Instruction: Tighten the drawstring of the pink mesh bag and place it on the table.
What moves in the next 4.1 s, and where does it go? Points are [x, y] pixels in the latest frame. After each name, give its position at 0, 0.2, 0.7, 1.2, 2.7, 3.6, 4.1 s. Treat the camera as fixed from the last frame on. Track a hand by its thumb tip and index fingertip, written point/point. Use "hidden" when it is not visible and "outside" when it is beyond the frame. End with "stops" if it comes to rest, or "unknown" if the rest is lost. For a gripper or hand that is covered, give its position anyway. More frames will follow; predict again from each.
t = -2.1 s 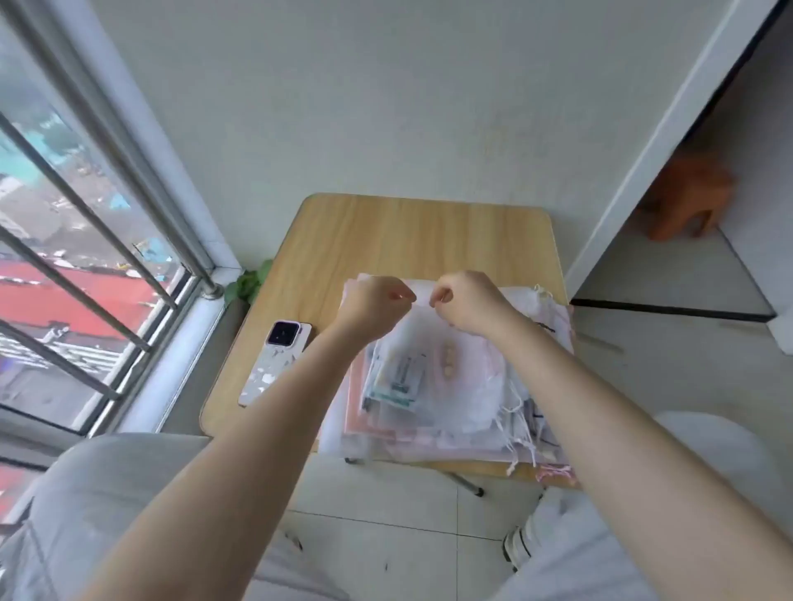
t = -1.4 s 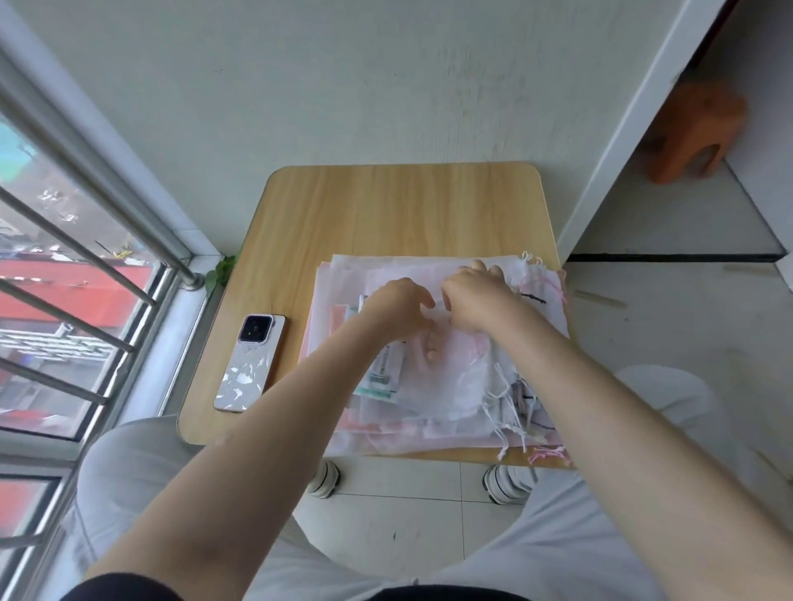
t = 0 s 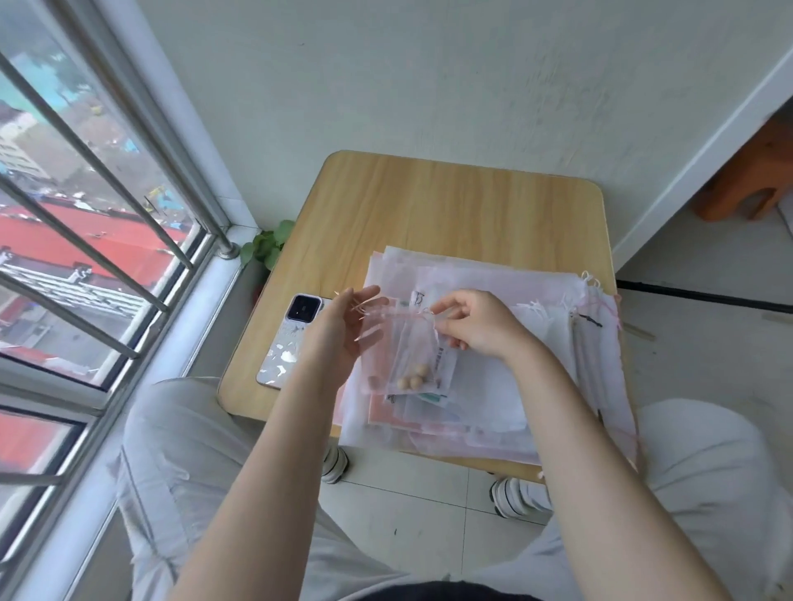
small pink mesh bag with beads: [406, 353] [408, 353] [421, 345] [403, 355] [407, 370] [412, 379] [417, 378]
left hand: [354, 293]/[379, 292] [353, 294]/[381, 289] [361, 297]/[386, 296] [336, 303]/[357, 292] [417, 327]/[414, 295] [426, 335]/[413, 345] [412, 321]/[412, 325]
right hand: [440, 322]/[433, 314] [427, 328]/[431, 327] [463, 292]/[470, 311] [493, 302]/[509, 305] [428, 328]/[429, 333] [450, 281]/[449, 286] [423, 339]/[425, 334]

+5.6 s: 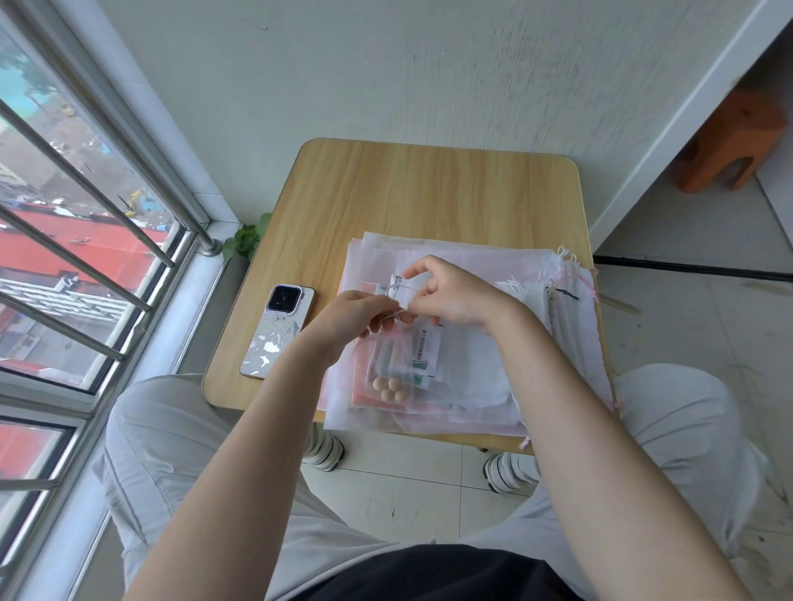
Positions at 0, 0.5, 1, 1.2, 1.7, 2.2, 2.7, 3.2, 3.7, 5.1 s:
small pink mesh bag with beads: [392, 366] [393, 363] [394, 362] [392, 362] [393, 363] [391, 361] [393, 362] [393, 363] [392, 354] [381, 353]
left hand: [397, 302]/[409, 322] [391, 303]/[398, 313] [395, 301]/[398, 310] [394, 302]/[396, 308] [398, 313]/[399, 303] [392, 308]/[390, 302] [395, 306]/[387, 310] [393, 312]/[380, 318] [381, 295]/[382, 311] [371, 312]/[390, 310]
right hand: [410, 306]/[404, 281] [430, 291]/[418, 283] [402, 296]/[407, 312] [396, 310]/[405, 326] [424, 298]/[409, 302] [401, 305]/[400, 306] [403, 309]/[404, 309] [411, 296]/[419, 305] [430, 251]/[439, 271] [382, 309]/[393, 311]

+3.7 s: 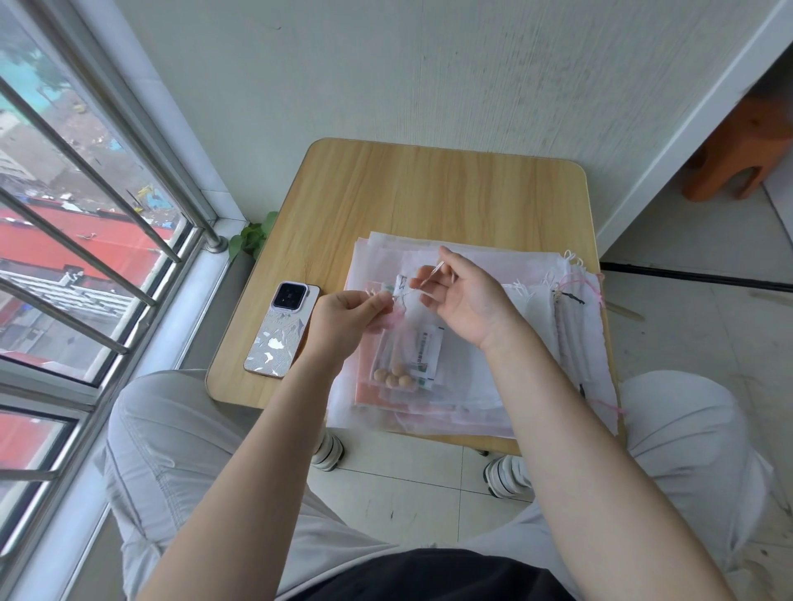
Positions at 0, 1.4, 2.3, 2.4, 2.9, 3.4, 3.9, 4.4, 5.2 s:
small pink mesh bag with beads: [396, 353] [385, 352] [382, 352] [382, 353] [372, 369] [370, 366] [369, 369] stops
left hand: [387, 294]/[388, 310] [376, 310]/[395, 309] [387, 295]/[396, 299] [388, 293]/[393, 301] [395, 316]/[405, 325] [385, 304]/[397, 320] [381, 312]/[387, 327] [374, 301]/[379, 319] [381, 314]/[386, 324]
right hand: [437, 251]/[446, 271] [387, 308]/[398, 311] [379, 309]/[397, 308] [383, 315]/[396, 314] [397, 286]/[408, 302] [399, 309]/[389, 305] [396, 306]/[391, 310] [389, 303]/[384, 307] [392, 320]/[397, 317]

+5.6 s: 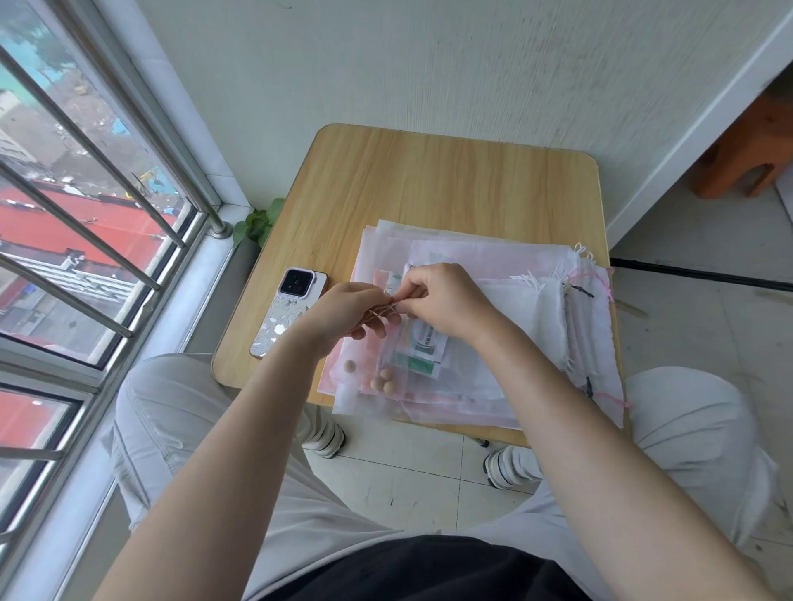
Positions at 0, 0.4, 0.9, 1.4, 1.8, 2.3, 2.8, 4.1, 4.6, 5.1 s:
small pink mesh bag with beads: [374, 362] [373, 363] [377, 359] [380, 353] [382, 356] [383, 356] [381, 353] [390, 350] [392, 348] [393, 327]
left hand: [386, 297]/[397, 314] [392, 307]/[396, 322] [390, 303]/[393, 307] [400, 298]/[390, 297] [401, 297]/[400, 302] [397, 312]/[392, 309] [396, 301]/[391, 313] [400, 306]/[397, 300] [399, 310]/[389, 313] [403, 303]/[395, 299]
right hand: [398, 308]/[394, 303] [404, 302]/[402, 304] [408, 303]/[412, 302] [404, 309]/[409, 299] [405, 306]/[407, 300] [405, 296]/[408, 294] [408, 293]/[407, 298] [406, 300]/[407, 307] [432, 290]/[417, 285] [423, 258]/[415, 254]

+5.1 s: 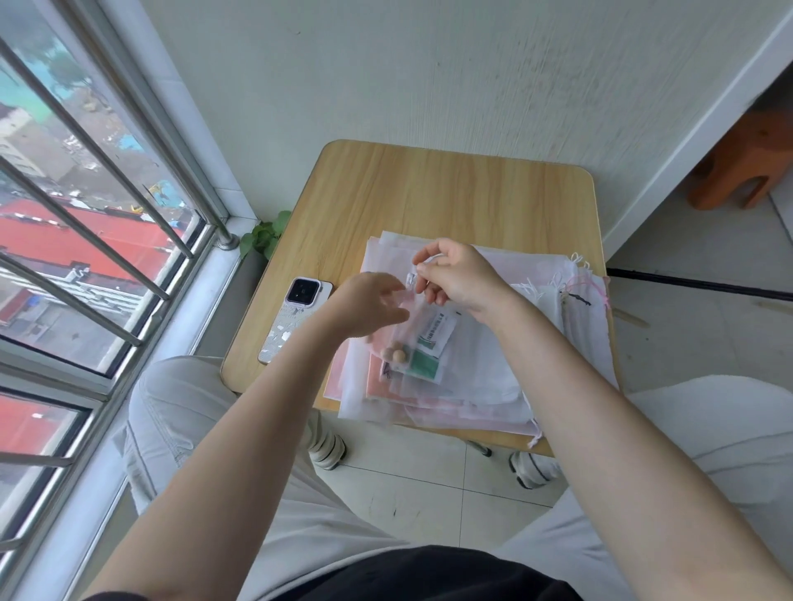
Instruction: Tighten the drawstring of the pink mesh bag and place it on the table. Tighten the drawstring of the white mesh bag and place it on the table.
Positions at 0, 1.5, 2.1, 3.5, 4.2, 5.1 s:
small pink mesh bag with beads: [396, 335] [427, 160] stops
white mesh bag with packets: [429, 341] [437, 311] [423, 347] [408, 357] [405, 355] [388, 368]
left hand: [406, 311]/[398, 307] [406, 252]/[406, 252] [426, 259]/[406, 284] [343, 253]/[352, 281] [361, 269]/[363, 297] [412, 286]/[416, 310]
right hand: [425, 267]/[418, 264] [464, 258]/[464, 254] [415, 270]/[408, 244] [455, 259]/[479, 261] [422, 302]/[438, 296] [412, 247]/[419, 263]

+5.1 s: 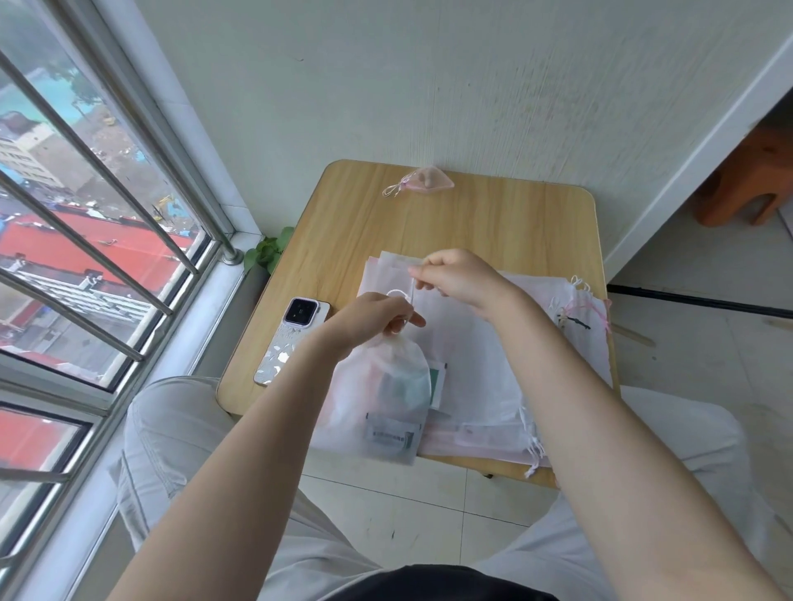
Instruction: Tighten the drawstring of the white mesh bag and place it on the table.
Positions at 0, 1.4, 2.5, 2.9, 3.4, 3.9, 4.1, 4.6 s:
white mesh bag with packets: [378, 397] [415, 382] [397, 379] [399, 380] [398, 379] [382, 379] [388, 378] [389, 382]
left hand: [408, 310]/[412, 333] [388, 292]/[394, 297] [397, 297]/[393, 294] [401, 302]/[391, 300] [401, 296]/[396, 306] [357, 295]/[357, 300] [323, 291]/[318, 285] [388, 311]/[384, 321]
right hand: [407, 270]/[415, 286] [391, 289]/[414, 310] [403, 300]/[402, 302] [417, 295]/[416, 300] [441, 236]/[455, 257] [405, 322]/[413, 321] [407, 316]/[413, 319] [410, 306]/[420, 312]

